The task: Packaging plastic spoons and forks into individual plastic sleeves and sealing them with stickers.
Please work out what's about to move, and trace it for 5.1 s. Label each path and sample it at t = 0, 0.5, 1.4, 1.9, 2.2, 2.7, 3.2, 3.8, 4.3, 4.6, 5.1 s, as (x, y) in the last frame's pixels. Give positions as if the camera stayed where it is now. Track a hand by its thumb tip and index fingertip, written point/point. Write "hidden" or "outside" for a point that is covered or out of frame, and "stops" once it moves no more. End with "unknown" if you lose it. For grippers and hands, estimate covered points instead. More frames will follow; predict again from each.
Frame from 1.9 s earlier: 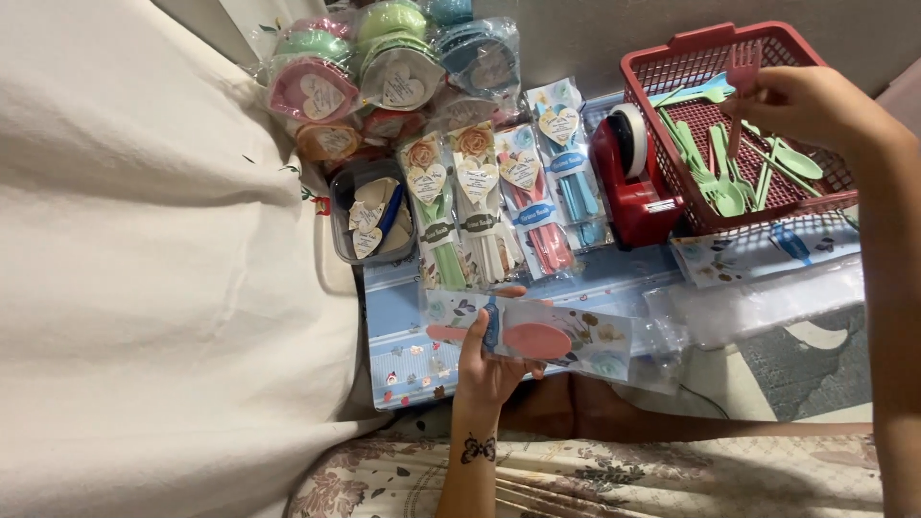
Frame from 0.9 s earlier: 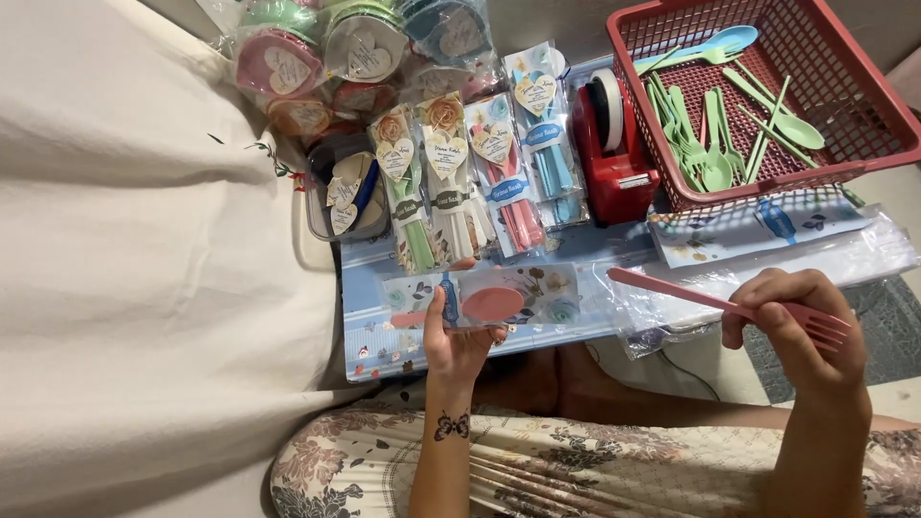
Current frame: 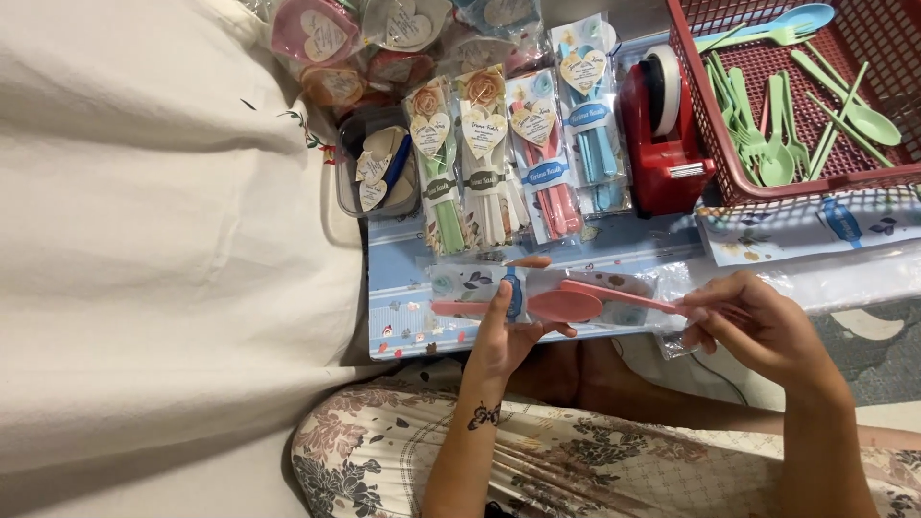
clear plastic sleeve with floral card and pink spoon: (550, 298) (552, 297) (551, 303) (568, 314) (562, 308) (565, 309) (556, 294) (557, 294) (557, 293) (571, 303) (564, 302)
pink plastic fork: (665, 307) (640, 307) (669, 295) (633, 316) (611, 313) (603, 318) (587, 296) (571, 301) (568, 300) (538, 310) (529, 303)
left hand: (509, 283)/(549, 264) (513, 281)/(551, 260) (520, 293)/(534, 271) (548, 353)/(557, 291) (544, 340)/(555, 289) (558, 316)/(573, 294) (522, 293)/(537, 273) (523, 293)/(540, 271) (539, 286)/(543, 267) (565, 296)/(567, 281) (543, 291)/(547, 270)
right hand: (703, 321)/(689, 305) (721, 308)/(718, 281) (769, 306)/(748, 269) (715, 325)/(725, 306) (701, 323)/(695, 302) (689, 312)/(677, 292) (718, 324)/(694, 290) (701, 337)/(669, 293) (694, 346)/(664, 297) (657, 347)/(625, 315) (737, 340)/(734, 325)

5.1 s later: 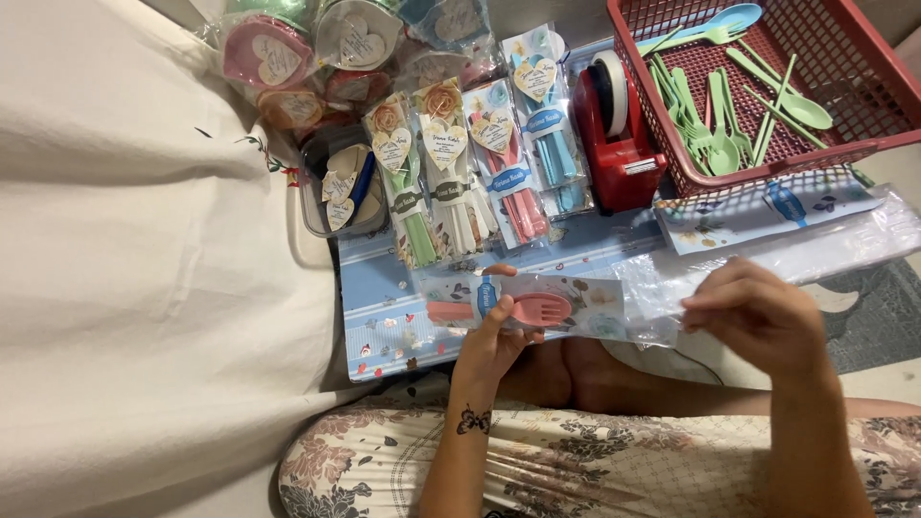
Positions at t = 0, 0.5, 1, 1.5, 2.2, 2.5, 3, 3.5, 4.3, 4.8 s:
right hand: (696, 324)/(691, 310) (717, 97)/(703, 91) (716, 111)/(737, 121) (692, 40)/(700, 29) (729, 112)/(706, 103) (683, 132)/(673, 124) (667, 146)/(664, 115) (673, 150)/(666, 124) (704, 129)/(701, 125) (659, 142)/(658, 113)

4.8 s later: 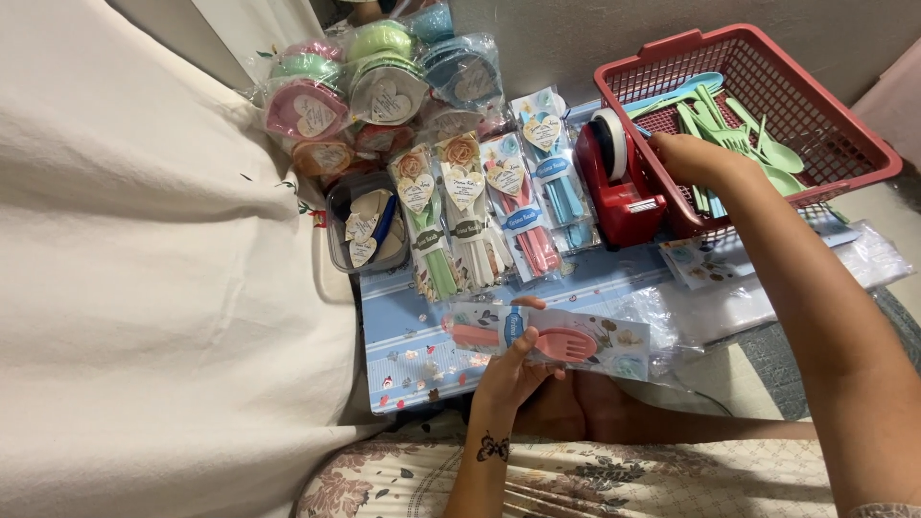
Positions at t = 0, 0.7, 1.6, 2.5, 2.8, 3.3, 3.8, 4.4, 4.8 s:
clear plastic sleeve with floral card and pink spoon: (555, 337) (558, 339) (559, 339) (560, 338) (560, 339) (551, 333) (548, 330) (554, 345) (564, 365)
pair of pink chopsticks: hidden hidden (699, 91) (707, 118) (710, 114) (786, 156) (730, 454) (704, 472) (690, 465)
left hand: (522, 325)/(536, 301) (531, 330)/(540, 307) (541, 331)/(547, 310) (541, 331)/(547, 312) (540, 331)/(547, 310) (531, 326)/(538, 306) (522, 321)/(531, 304) (529, 325)/(543, 309) (542, 343)/(559, 329)
right hand: (657, 181)/(654, 157) (666, 143)/(685, 163) (682, 69)/(666, 79) (680, 133)/(687, 139) (678, 160)/(679, 160) (743, 203)/(733, 206) outside outside outside

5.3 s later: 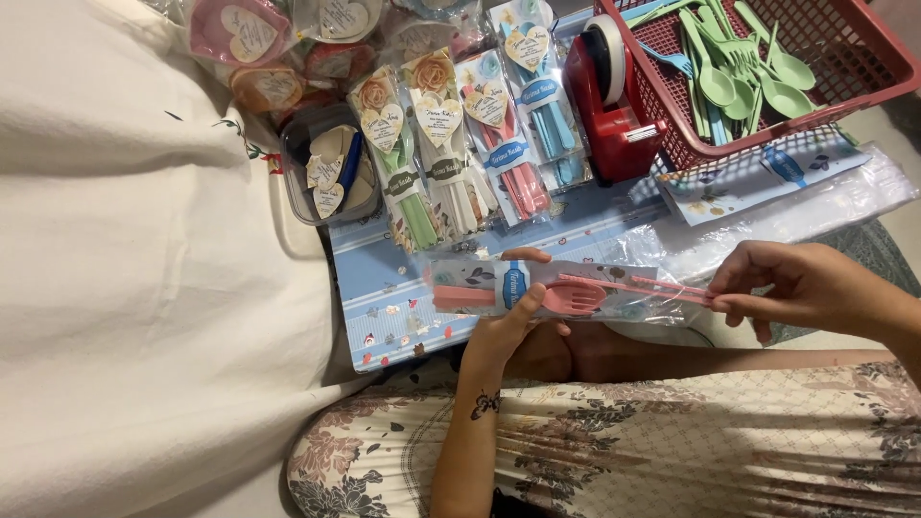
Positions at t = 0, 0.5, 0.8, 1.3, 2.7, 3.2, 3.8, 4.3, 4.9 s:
clear plastic sleeve with floral card and pink spoon: (554, 289) (532, 289) (535, 291) (523, 287) (542, 288) (537, 285) (545, 287) (550, 286) (561, 292)
pink plastic fork: (520, 298) (499, 292) (499, 295) (493, 292) (512, 294) (507, 291) (517, 295) (522, 292) (534, 299)
pair of pink chopsticks: (655, 289) (585, 292) (607, 294) (616, 296) (595, 278) (586, 279) (578, 280) (568, 279) (548, 278)
left hand: (542, 284)/(547, 262) (524, 274)/(526, 262) (520, 272)/(526, 264) (510, 268)/(516, 256) (534, 279)/(540, 262) (525, 273)/(531, 254) (546, 277)/(549, 261) (546, 276)/(551, 258) (567, 285)/(569, 265)
right hand: (729, 313)/(714, 303) (665, 324)/(636, 306) (693, 332)/(647, 298) (721, 343)/(711, 310) (684, 292)/(679, 278) (680, 300)/(666, 276) (668, 298)/(662, 280) (676, 304)/(659, 268) (641, 308)/(647, 289)

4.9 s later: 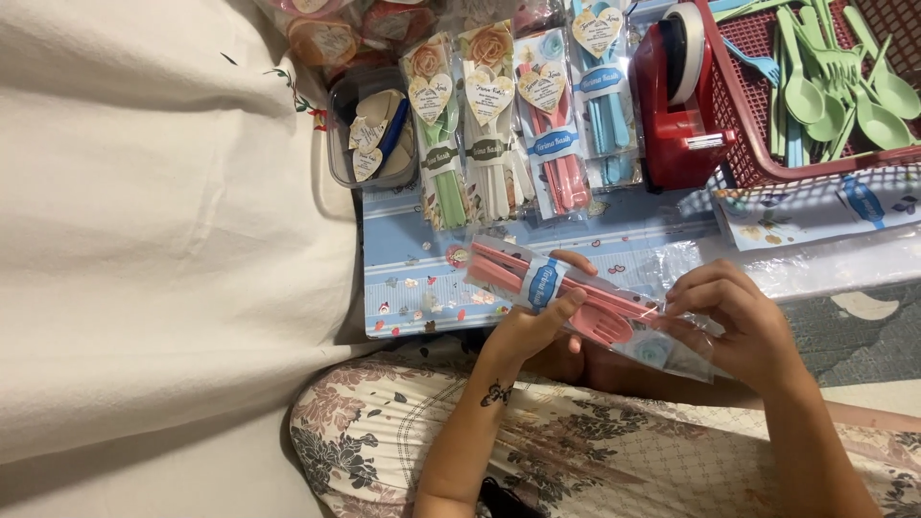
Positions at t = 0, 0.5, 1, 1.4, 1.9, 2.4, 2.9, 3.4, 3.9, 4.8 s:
clear plastic sleeve with floral card and pink spoon: (578, 299) (570, 332) (474, 331) (415, 396) (407, 380) (415, 318) (479, 300) (541, 302) (555, 302) (562, 279)
pink plastic fork: (548, 302) (549, 338) (445, 336) (384, 388) (382, 375) (387, 330) (451, 319) (508, 320) (524, 316) (533, 291)
pair of pink chopsticks: (568, 282) (560, 314) (454, 309) (403, 366) (402, 356) (391, 303) (456, 294) (512, 295) (530, 294) (542, 270)
cream heart-shaped tag: (366, 163) (366, 163) (366, 163) (366, 163) (354, 161) (380, 146) (757, 272) (690, 282) (654, 293) (647, 282)
left hand: (586, 294)/(592, 273) (611, 376)/(621, 307) (495, 385)/(515, 314) (399, 453)/(435, 382) (398, 447)/(433, 374) (444, 365)/(441, 296) (526, 329)/(518, 269) (583, 336)/(579, 276) (600, 330)/(590, 273) (569, 303)/(574, 288)
right hand: (661, 330)/(673, 312) (675, 331)/(677, 319) (753, 249)/(753, 242) (365, 165)/(364, 161) (348, 179)/(333, 135) (373, 162)/(352, 127) (757, 286)/(773, 236) (718, 298)/(725, 240) (700, 307)/(690, 243) (682, 298)/(692, 237)

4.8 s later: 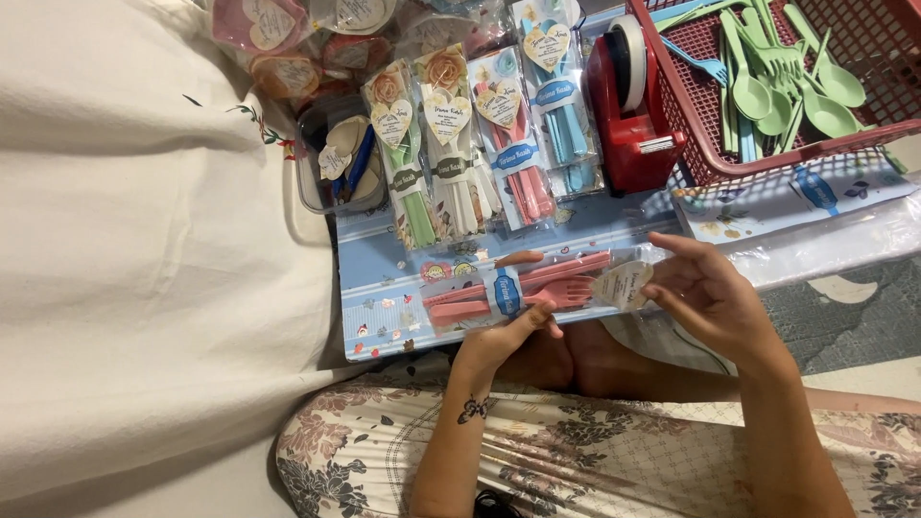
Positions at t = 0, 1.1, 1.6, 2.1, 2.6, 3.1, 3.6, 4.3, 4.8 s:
cream heart-shaped tag: (620, 285) (609, 283) (613, 289) (608, 286) (600, 283) (585, 286) (586, 289) (582, 288) (578, 287)
left hand: (547, 311)/(551, 296) (549, 300)/(540, 258) (556, 303)/(547, 262) (554, 305)/(546, 263) (552, 300)/(544, 263) (550, 303)/(542, 258) (552, 305)/(546, 261) (554, 302)/(551, 339) (553, 303)/(552, 337)
right hand: (652, 299)/(655, 238) (652, 293)/(653, 248) (641, 318)/(642, 266) (641, 307)/(643, 256) (640, 305)/(643, 257) (637, 317)/(629, 280) (642, 318)/(630, 288) (643, 317)/(625, 287) (641, 319)/(621, 285)

